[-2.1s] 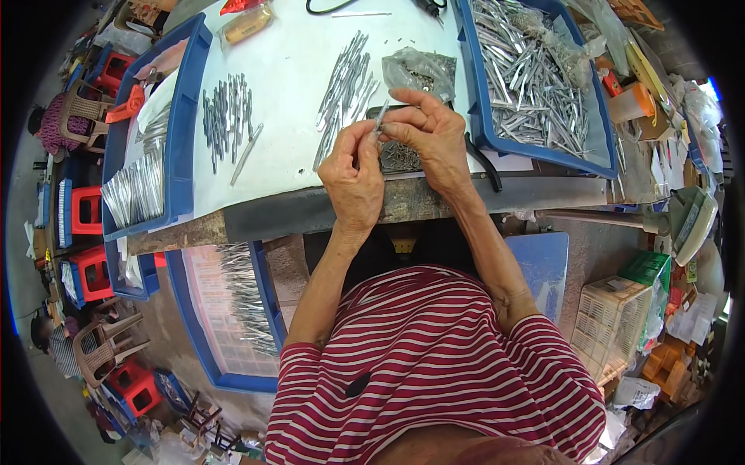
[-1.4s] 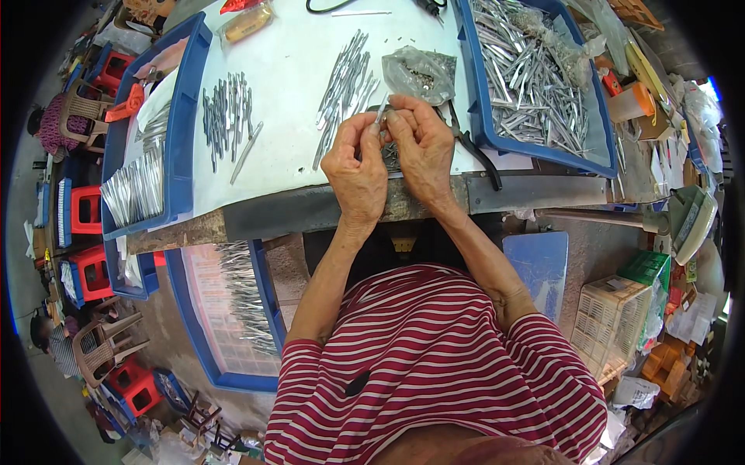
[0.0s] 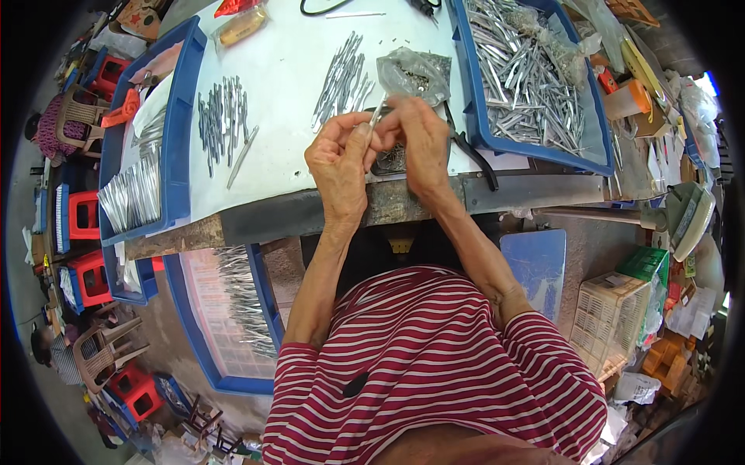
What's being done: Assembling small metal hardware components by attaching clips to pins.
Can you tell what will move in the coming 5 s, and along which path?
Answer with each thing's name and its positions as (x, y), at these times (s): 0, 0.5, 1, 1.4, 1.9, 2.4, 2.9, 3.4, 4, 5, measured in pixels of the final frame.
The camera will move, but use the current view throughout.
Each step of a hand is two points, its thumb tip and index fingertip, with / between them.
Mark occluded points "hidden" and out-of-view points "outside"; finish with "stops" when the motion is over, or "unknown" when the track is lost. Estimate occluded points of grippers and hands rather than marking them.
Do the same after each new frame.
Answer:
slim silver metal clip: (376, 115) (381, 112) (401, 113) (409, 118) (419, 129) (321, 159) (247, 144) (246, 159) stops
slim silver metal clip: hidden hidden hidden hidden hidden hidden hidden hidden (319, 105) (371, 122)
left hand: (366, 124)/(369, 116) (371, 128)/(376, 123) (398, 144)/(384, 127) (406, 151)/(390, 125) (416, 162)/(403, 128) (309, 170)/(316, 155) (246, 159)/(239, 163) (324, 95)/(315, 95) (316, 105)/(312, 104) (362, 140)/(365, 130)
right hand: (391, 112)/(385, 102) (380, 122)/(382, 129) (411, 113)/(400, 115) (421, 118)/(403, 111) (425, 124)/(421, 132) (402, 145)/(397, 152) (405, 165)/(409, 164) (407, 167)/(409, 166) (420, 147)/(420, 142) (407, 139)/(408, 131)

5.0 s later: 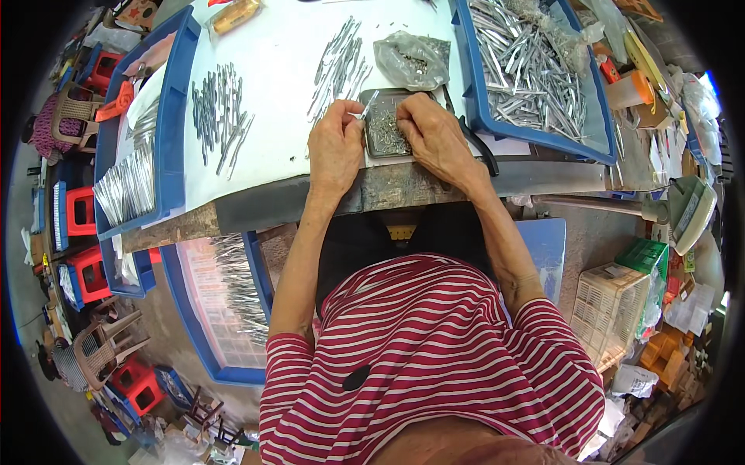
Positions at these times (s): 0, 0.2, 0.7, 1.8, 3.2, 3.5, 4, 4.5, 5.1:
slim silver metal clip: (368, 106) (367, 103) (356, 91) (385, 90) (387, 105) (389, 104) (391, 104) (398, 107) (387, 106)
left hand: (359, 124)/(362, 113) (360, 119)/(361, 106) (351, 109)/(348, 91) (384, 111)/(382, 96) (385, 120)/(387, 109) (386, 123)/(385, 114) (387, 122)/(385, 113) (393, 127)/(389, 121) (384, 122)/(386, 118)
right hand: (405, 123)/(407, 114) (398, 128)/(402, 117) (389, 120)/(392, 114) (401, 108)/(399, 110) (404, 109)/(397, 102) (402, 113)/(402, 104) (405, 114)/(408, 108) (401, 116)/(410, 108) (403, 115)/(408, 93)

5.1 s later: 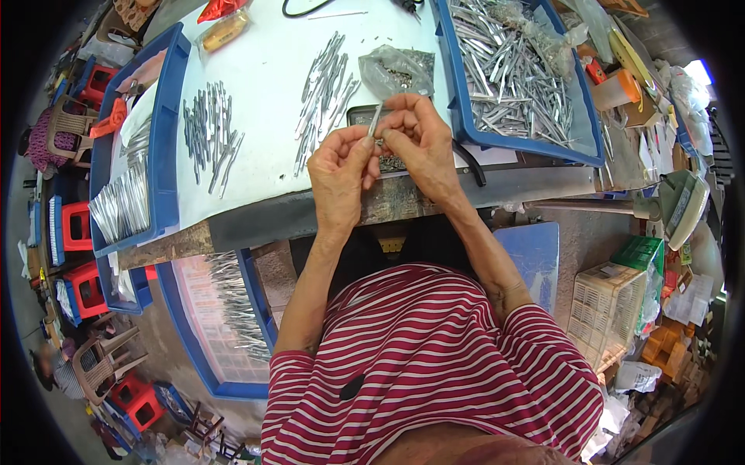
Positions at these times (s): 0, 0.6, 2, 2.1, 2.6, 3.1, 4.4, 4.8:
left hand: (371, 138)/(373, 133) (369, 143)/(369, 138) (358, 141)/(362, 134) (357, 139)/(361, 132) (357, 135)/(361, 125) (361, 137)/(365, 127) (357, 134)/(361, 125) (355, 136)/(360, 126)
right hand: (389, 130)/(393, 108) (399, 75)/(389, 67) (397, 67)/(397, 66) (400, 64)/(403, 64) (377, 132)/(375, 117) (375, 134)/(381, 116) (374, 125)/(377, 109) (379, 120)/(374, 113)

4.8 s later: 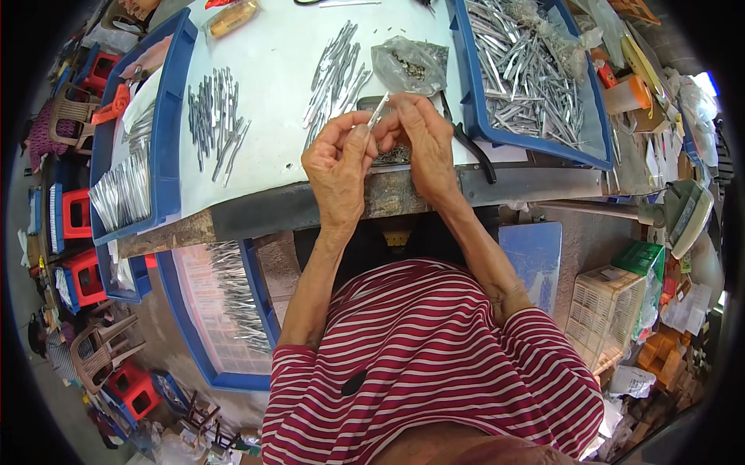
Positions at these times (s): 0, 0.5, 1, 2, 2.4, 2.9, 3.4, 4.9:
slim silver metal clip: (377, 112) (395, 114) (303, 122) (249, 145) stops
slim silver metal clip: hidden hidden hidden hidden hidden hidden (319, 98) (398, 126)
left hand: (365, 127)/(370, 118) (383, 134)/(388, 128) (302, 131)/(306, 118) (308, 98)/(305, 95) (292, 111)/(292, 103) (291, 118)/(292, 102) (303, 123)/(308, 103) (390, 145)/(397, 137)
right hand: (390, 113)/(386, 105) (393, 124)/(395, 133) (403, 123)/(405, 119) (394, 135)/(397, 132) (404, 133)/(405, 129) (403, 124)/(400, 124) (410, 128)/(410, 123) (409, 131)/(412, 123)

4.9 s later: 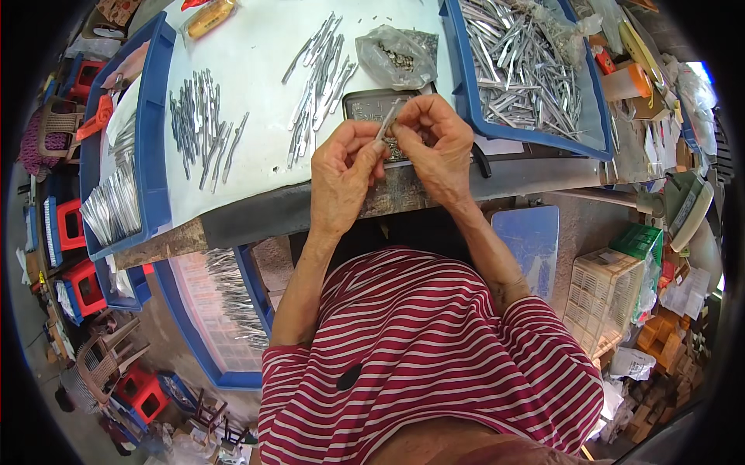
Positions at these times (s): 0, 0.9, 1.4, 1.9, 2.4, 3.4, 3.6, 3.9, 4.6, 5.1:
slim silver metal clip: (387, 122) (384, 127) (381, 126) (379, 130) (386, 128) (363, 121) stops
black-handled pliers: (477, 155) (477, 155) (477, 155) (477, 155) (477, 155) (477, 155) (477, 155) (440, 122) (451, 141) (487, 158)
left hand: (379, 142)/(386, 133) (376, 147)/(381, 138) (369, 145)/(375, 138) (370, 150)/(375, 145) (370, 147)/(371, 135) (360, 141)/(362, 128) (355, 142)/(360, 132) (352, 141)/(356, 132) (348, 140)/(352, 131) (352, 141)/(358, 134)
right hand: (398, 127)/(401, 118) (393, 130)/(403, 111) (389, 131)/(402, 110) (386, 135)/(398, 113) (397, 132)/(406, 113) (420, 105)/(413, 88) (434, 150)/(429, 133) (431, 191)/(442, 168) (453, 204)/(460, 190) (521, 212)/(523, 200)

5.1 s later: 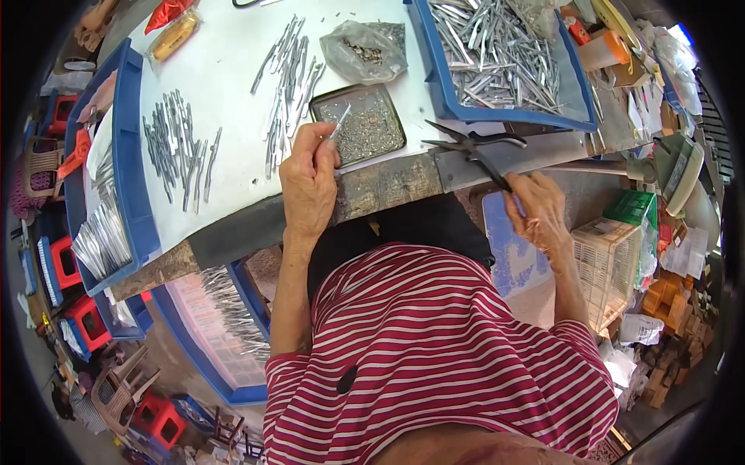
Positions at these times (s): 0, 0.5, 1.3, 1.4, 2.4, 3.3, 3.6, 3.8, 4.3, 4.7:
slim silver metal clip: (340, 122) (344, 126) (336, 127) (337, 126) (319, 125) (327, 141) (324, 141) (326, 136) (298, 135) (292, 141)
square metal tin of small springs: (361, 124) (361, 124) (354, 128) (354, 127) (350, 133) (348, 135) (346, 135) (346, 135) (327, 135) (323, 139)
clear plastic bag of small pins: (364, 51) (364, 51) (364, 51) (365, 51) (370, 50) (367, 60) (364, 61) (363, 62) (355, 65) (358, 70)
left hand: (328, 142)/(333, 134) (334, 144)/(337, 135) (329, 149)/(330, 139) (330, 149)/(331, 139) (314, 148)/(314, 135) (321, 159)/(324, 147) (319, 156)/(325, 145) (317, 154)/(324, 144) (292, 152)/(295, 142) (286, 157)/(288, 148)
right hand: (510, 194)/(510, 181) (496, 159)/(499, 146) (396, 77)/(388, 65) (398, 77)/(390, 67) (401, 73)/(382, 57) (394, 98)/(390, 86) (393, 99)/(386, 85) (391, 97)/(381, 80) (381, 96)/(370, 83) (392, 103)/(382, 86)

